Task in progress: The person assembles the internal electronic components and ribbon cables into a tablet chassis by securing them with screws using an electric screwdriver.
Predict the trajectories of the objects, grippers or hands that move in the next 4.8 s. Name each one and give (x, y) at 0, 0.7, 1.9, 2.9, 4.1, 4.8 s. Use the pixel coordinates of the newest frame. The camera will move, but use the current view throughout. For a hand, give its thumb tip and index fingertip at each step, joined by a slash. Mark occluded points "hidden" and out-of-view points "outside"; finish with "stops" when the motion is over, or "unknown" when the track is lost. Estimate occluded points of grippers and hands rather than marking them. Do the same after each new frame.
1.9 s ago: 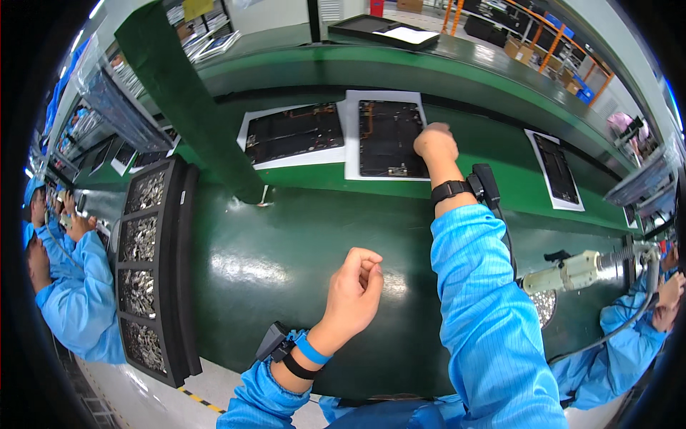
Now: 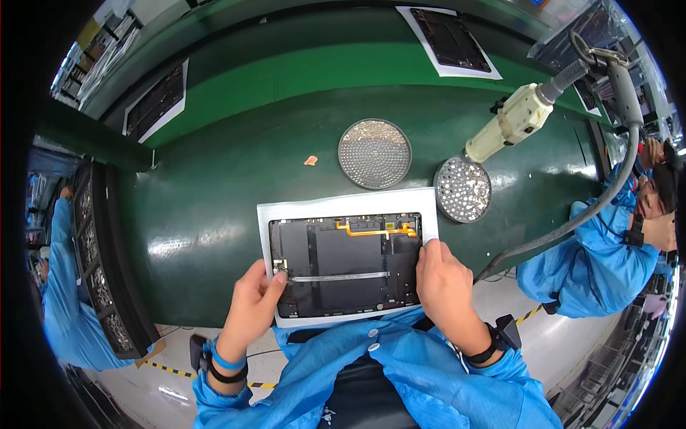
black tablet chassis on white sheet: (345, 265) (354, 249) (369, 241) (369, 234) (362, 231) (351, 241)
cream electric screwdriver: (512, 121) (512, 121) (539, 176) (488, 165) (443, 168) (432, 166)
left hand: (284, 279)/(288, 274) (277, 269)/(270, 279) (342, 239)/(348, 204) (342, 236)/(343, 202) (345, 240)/(349, 201) (333, 236)/(342, 215)
right hand: (419, 254)/(431, 257) (427, 230)/(437, 237) (545, 172)/(564, 167) (485, 173)/(517, 151) (433, 202)/(462, 148) (418, 224)/(469, 149)

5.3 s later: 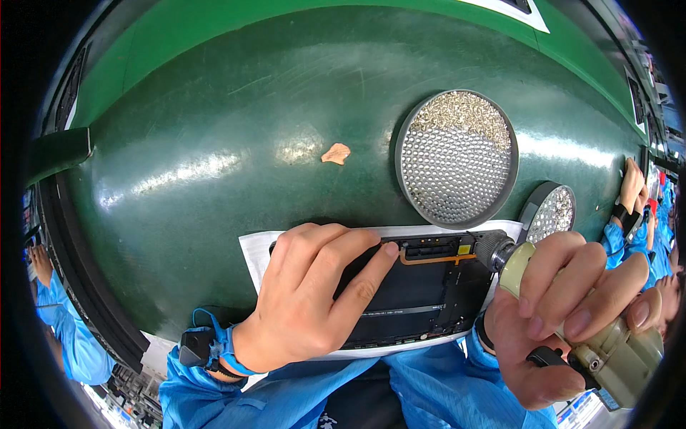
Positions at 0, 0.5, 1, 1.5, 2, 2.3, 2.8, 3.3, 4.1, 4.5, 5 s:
black tablet chassis on white sheet: (388, 292) (392, 289) (390, 290) (386, 287) (382, 287) (383, 287) (386, 287) (393, 287) (402, 290) (396, 289) (391, 289)
cream electric screwdriver: (584, 332) (585, 321) (593, 330) (598, 322) (599, 302) (599, 305) (601, 308) (557, 354) (555, 347) (580, 336) (602, 289)
left hand: (352, 281)/(385, 249) (353, 280)/(389, 247) (364, 285)/(382, 246) (370, 284)/(375, 253) (367, 282)/(373, 253) (369, 284)/(376, 253) (361, 299)/(382, 251) (374, 286)/(386, 252) (382, 284)/(388, 252) (375, 288)/(377, 254) (368, 282)/(376, 253)
right hand: (516, 414)/(633, 314) (515, 417)/(632, 314) outside/(641, 328) outside/(627, 309) (536, 401)/(629, 271) (526, 403)/(628, 271) outside/(649, 311) outside/(592, 389) outside/(547, 416) outside/(607, 356) (550, 406)/(641, 263)

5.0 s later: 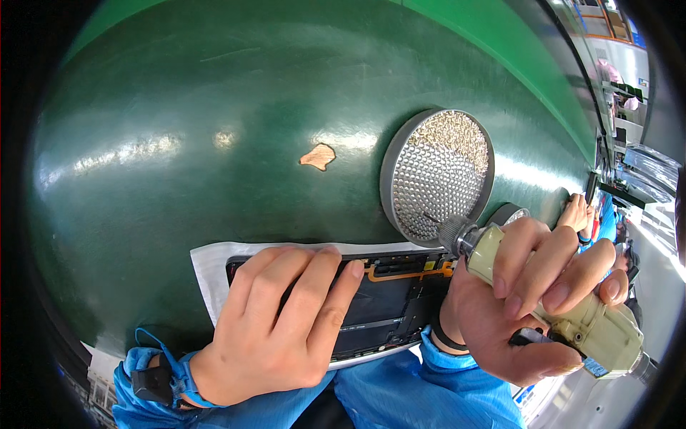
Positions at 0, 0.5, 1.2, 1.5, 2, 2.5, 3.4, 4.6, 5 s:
black tablet chassis on white sheet: (356, 306) (364, 303) (379, 303) (380, 309) (351, 317) (348, 305) hidden hidden hidden
black tablet chassis on white sheet: (491, 17) (491, 17) (491, 17) (491, 17) (491, 17) (491, 17) (491, 17) hidden (92, 184)
cream electric screwdriver: (557, 300) (562, 315) (535, 340) (534, 344) (522, 318) (579, 255) stops
left hand: (329, 298)/(340, 268) (334, 301)/(345, 270) (352, 293)/(346, 265) (349, 292)/(342, 267) (326, 303)/(351, 271) (228, 319)/(188, 272) (130, 175)/(102, 162) (179, 155)/(175, 107) (96, 303)/(83, 251)
right hand: (551, 402)/(615, 286) (534, 426)/(616, 314) outside/(583, 394) outside/(560, 417) outside/(584, 361) (436, 297)/(461, 287) unknown

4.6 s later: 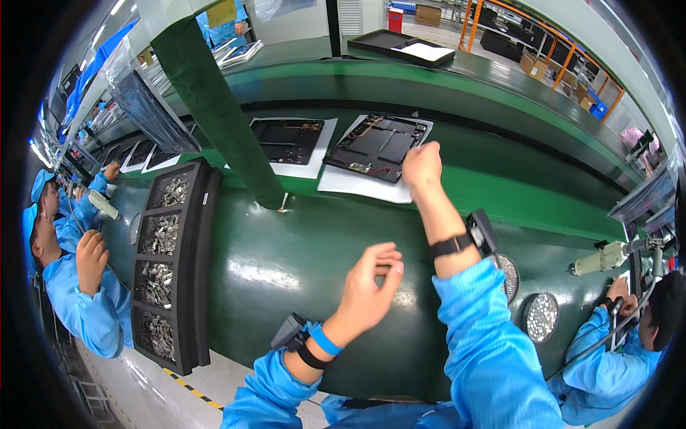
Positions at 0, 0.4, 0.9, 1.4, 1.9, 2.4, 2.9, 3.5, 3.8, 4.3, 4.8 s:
black tablet chassis on white sheet: (377, 148) (385, 260) (436, 370) (448, 348) (457, 347) (464, 349) (474, 346) (485, 333) (485, 335) (485, 335) (477, 336)
cream electric screwdriver: (601, 258) (601, 258) (601, 258) (601, 258) (601, 258) (601, 258) (593, 299) (572, 327) (569, 326) (568, 321) (564, 321)
left hand: (396, 265)/(396, 248) (340, 303)/(341, 282) (366, 378)/(373, 361) (390, 346)/(389, 321) (391, 352)/(394, 329) (395, 347)/(398, 325) (455, 321)/(466, 305) (446, 329)/(467, 314) (443, 329)/(464, 314) (443, 330)/(465, 316) (448, 333)/(468, 314)
right hand: (413, 152)/(423, 152) (414, 295)/(420, 299) (464, 423)/(468, 413) (499, 359)/(506, 364) (502, 349)/(510, 352) (507, 352)/(529, 339) (577, 297)/(603, 283) (572, 348)/(594, 321) (561, 341)/(596, 321) (563, 344)/(586, 316) (556, 342)/(587, 312)

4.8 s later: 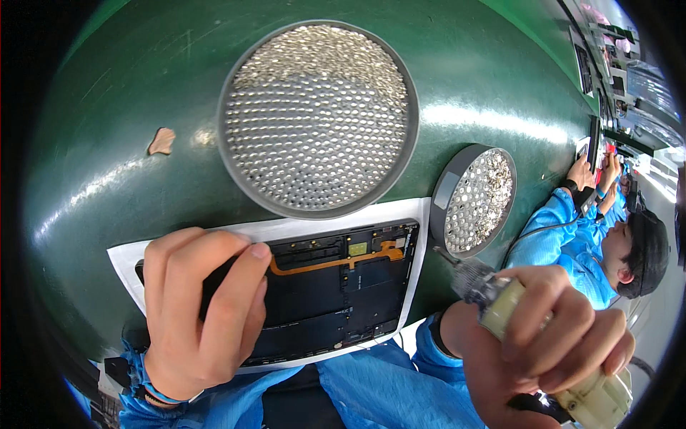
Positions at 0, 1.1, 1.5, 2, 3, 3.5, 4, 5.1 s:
black tablet chassis on white sheet: (300, 295) (281, 304) (280, 304) (284, 299) (281, 298) (289, 294) (282, 299) (288, 297)
cream electric screwdriver: (557, 354) (567, 384) (538, 409) (506, 406) (488, 354) (501, 344) outside (296, 421)
left hand: (242, 275)/(260, 243) (259, 278)/(256, 248) (250, 285)/(254, 257) (260, 290)/(257, 253) (261, 294)/(260, 261) (270, 289)/(269, 259) (268, 294)/(270, 259) (280, 286)/(278, 257)
right hand: (507, 427)/(613, 338) outside/(622, 369) unknown

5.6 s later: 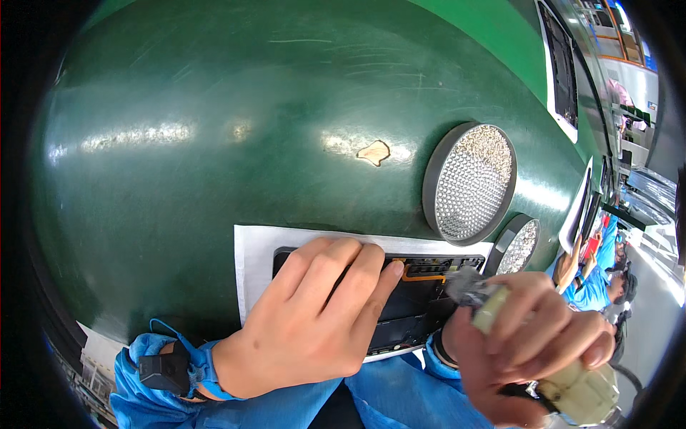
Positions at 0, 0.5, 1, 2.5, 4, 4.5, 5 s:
black tablet chassis on white sheet: (386, 304) (386, 303) (385, 303) (384, 312) (442, 3) hidden hidden
black tablet chassis on white sheet: (561, 66) (561, 66) (561, 66) (561, 66) (561, 66) (507, 33) (488, 27)
cream electric screwdriver: (547, 354) (564, 311) (562, 311) (532, 353) (626, 264) stops
left hand: (366, 301)/(389, 267) (367, 297)/(376, 270) (369, 296)/(378, 271) (387, 288)/(390, 259) unknown
right hand: outside/(586, 352) (564, 396)/(613, 290) (560, 394)/(611, 279) outside/(586, 377) (527, 91)/(523, 101) outside (527, 38)/(532, 49)

